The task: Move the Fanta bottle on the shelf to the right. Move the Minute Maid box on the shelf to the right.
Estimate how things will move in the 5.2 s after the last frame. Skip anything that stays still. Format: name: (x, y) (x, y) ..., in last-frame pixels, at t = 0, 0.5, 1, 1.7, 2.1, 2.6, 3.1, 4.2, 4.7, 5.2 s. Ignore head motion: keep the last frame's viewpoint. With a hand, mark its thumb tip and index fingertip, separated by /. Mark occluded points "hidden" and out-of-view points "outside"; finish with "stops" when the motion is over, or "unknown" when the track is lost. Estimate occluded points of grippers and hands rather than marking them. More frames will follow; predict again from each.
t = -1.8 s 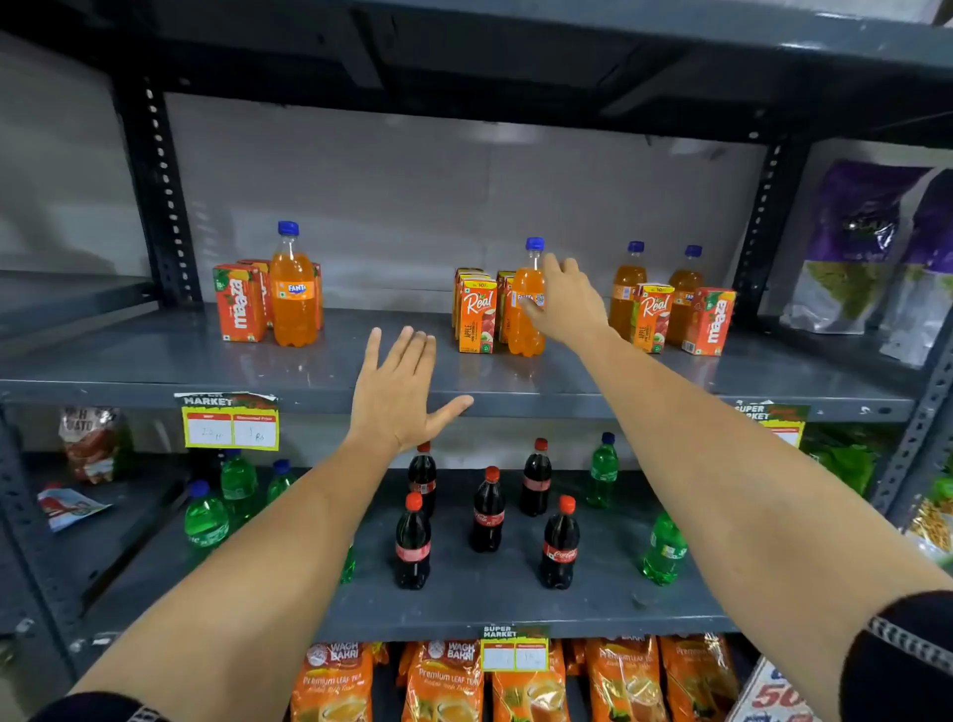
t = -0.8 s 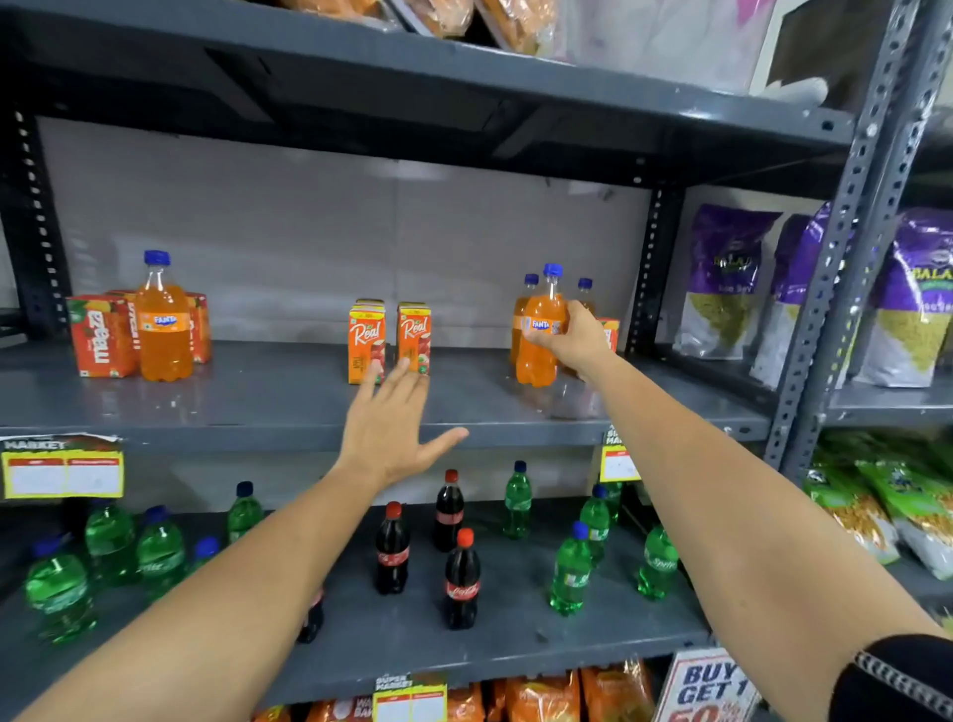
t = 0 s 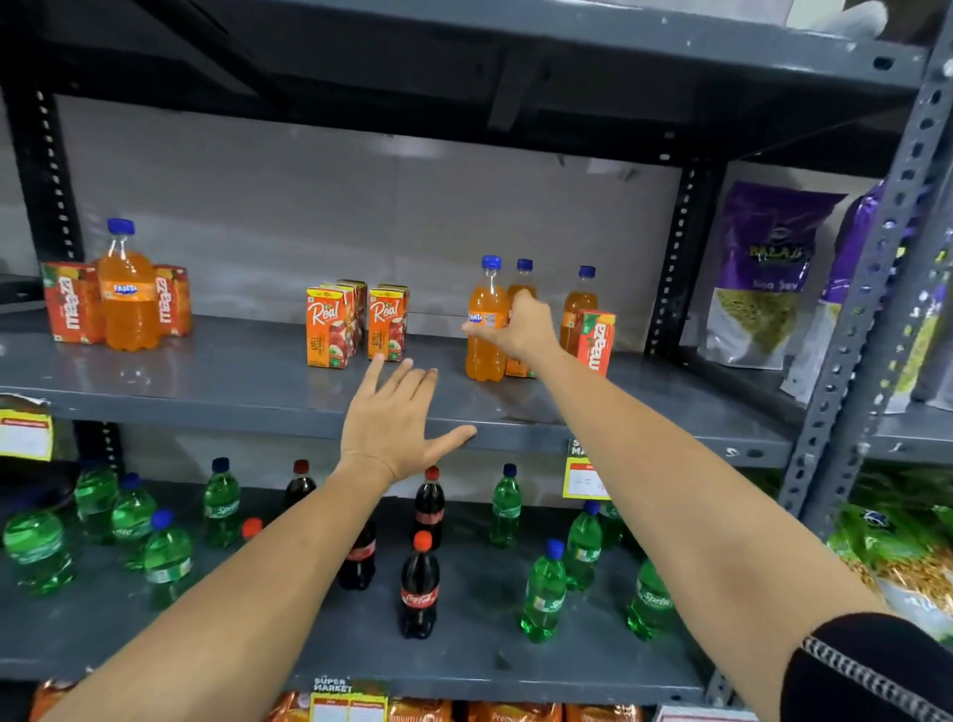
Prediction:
Real juice box: hidden (525, 338) (531, 348) (389, 334) (388, 337) (379, 338) stops
red Maaza juice box: (596, 342) (596, 342) (596, 342) (596, 342) (596, 342) (596, 342) (590, 348) (295, 338) (184, 314) (189, 315)
left hand: (470, 421)/(423, 382) (470, 419)/(423, 385) (447, 422)/(409, 361) (361, 415)/(334, 347) (359, 415)/(335, 350) (458, 424)/(424, 359) (546, 423)/(499, 361) (191, 402)/(183, 338) (106, 389)/(119, 346) (103, 392)/(105, 383)
right hand: (465, 322)/(507, 307) (532, 324)/(514, 291) (530, 322)/(522, 304) (376, 304)/(375, 290) (385, 303)/(387, 287) (572, 304)/(567, 296) (591, 331)/(574, 300) (286, 302)/(279, 290) (172, 281)/(172, 269) (100, 233)/(137, 220)

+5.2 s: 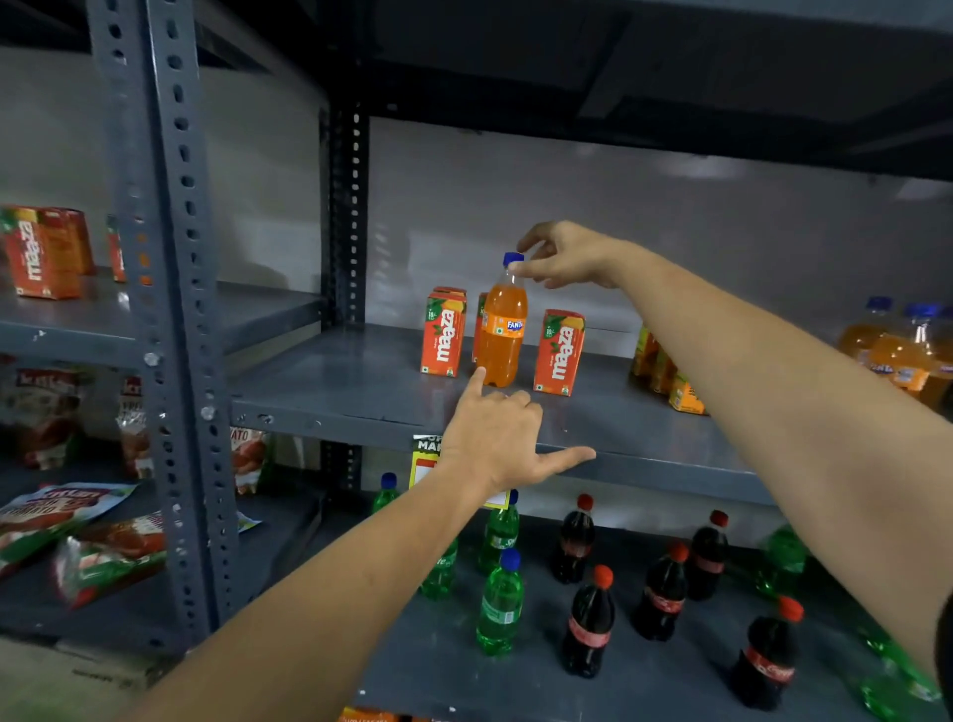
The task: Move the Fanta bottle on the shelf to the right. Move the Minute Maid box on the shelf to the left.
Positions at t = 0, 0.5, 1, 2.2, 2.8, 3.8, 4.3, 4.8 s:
red Maaza juice box: (558, 353) (558, 353) (558, 353) (558, 353) (558, 353) (552, 351) (499, 341) (499, 341)
orange Fanta bottle: (503, 327) (539, 339) (828, 392) outside outside stops
left hand: (587, 449)/(519, 427) (588, 449)/(520, 426) (791, 495)/(685, 452) outside/(851, 467) (833, 490)/(728, 432) (508, 453)/(475, 401) (503, 453)/(472, 404) (439, 321)/(411, 318)
right hand: (510, 270)/(518, 253) (557, 278)/(557, 265) (849, 315)/(843, 304) outside (935, 304)/(930, 295) (563, 344)/(571, 323) (508, 332)/(520, 317) (501, 338)/(517, 324)

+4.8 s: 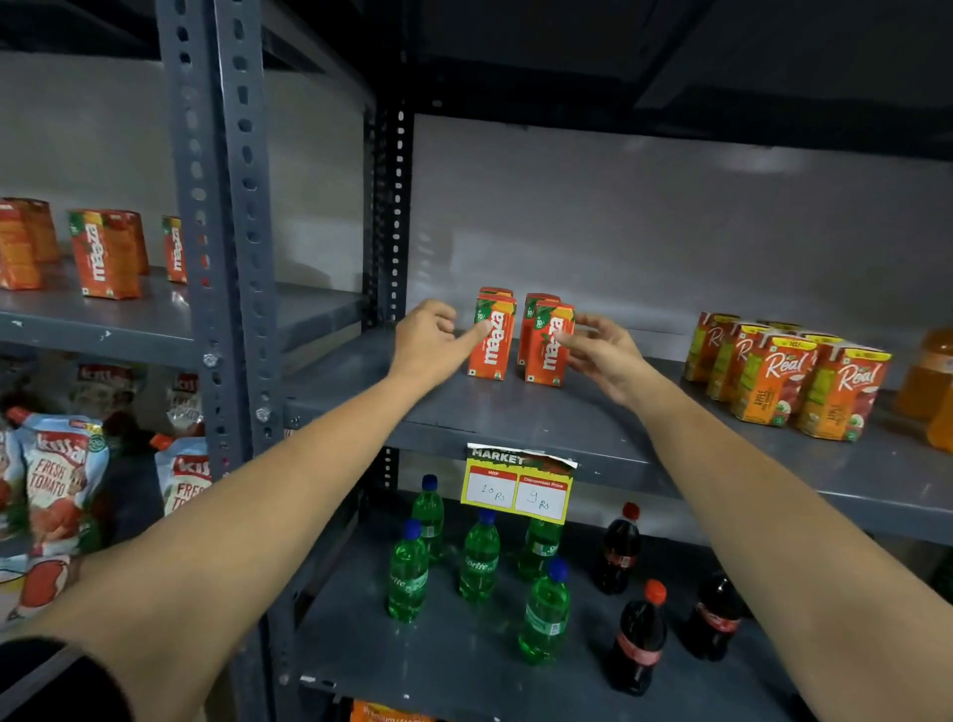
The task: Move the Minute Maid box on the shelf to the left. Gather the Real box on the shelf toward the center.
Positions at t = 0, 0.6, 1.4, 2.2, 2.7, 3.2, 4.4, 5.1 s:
red Maaza juice box: (548, 344) (542, 343) (544, 346) (521, 340) stops
left hand: (491, 323)/(460, 320) (499, 342)/(480, 305) (496, 346)/(478, 309) (659, 372)/(619, 306) (808, 388)/(739, 346) (779, 390)/(748, 355) (781, 391)/(728, 360) outside
right hand: (552, 341)/(566, 326) (540, 353)/(550, 330) (544, 354)/(553, 332) (806, 391)/(826, 375) (883, 381)/(900, 360) (840, 397)/(847, 373) (872, 388)/(875, 381) outside

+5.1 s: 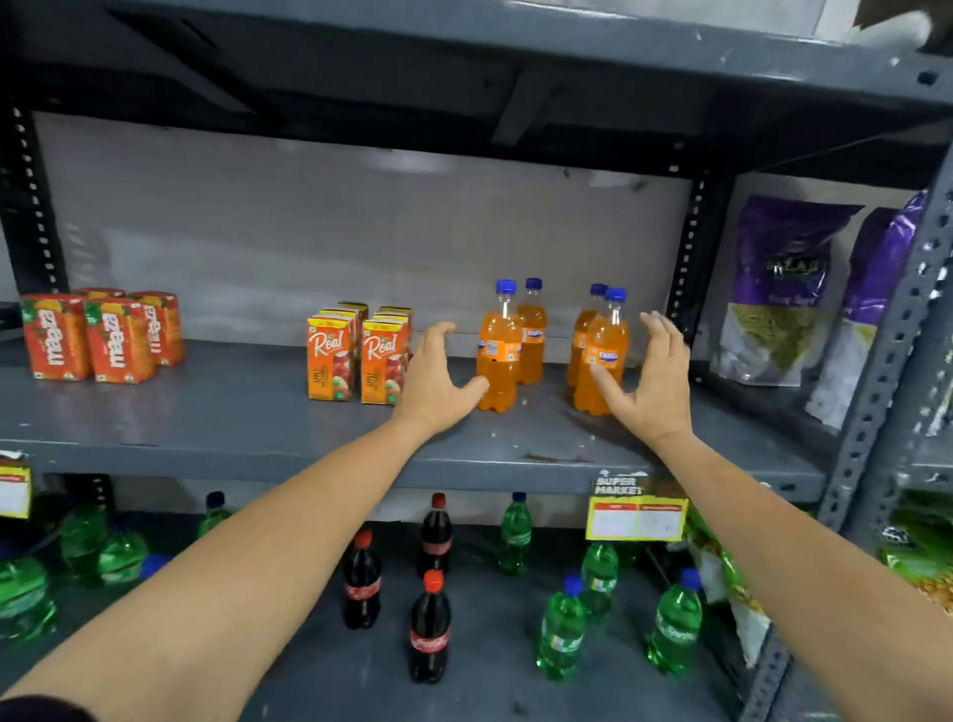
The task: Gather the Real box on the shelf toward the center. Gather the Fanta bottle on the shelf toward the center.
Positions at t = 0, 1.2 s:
orange Fanta bottle: (499, 354) (547, 350)
left hand: (487, 379)/(457, 329) (566, 379)/(531, 329)
right hand: (597, 368)/(638, 324) (610, 382)/(619, 333)

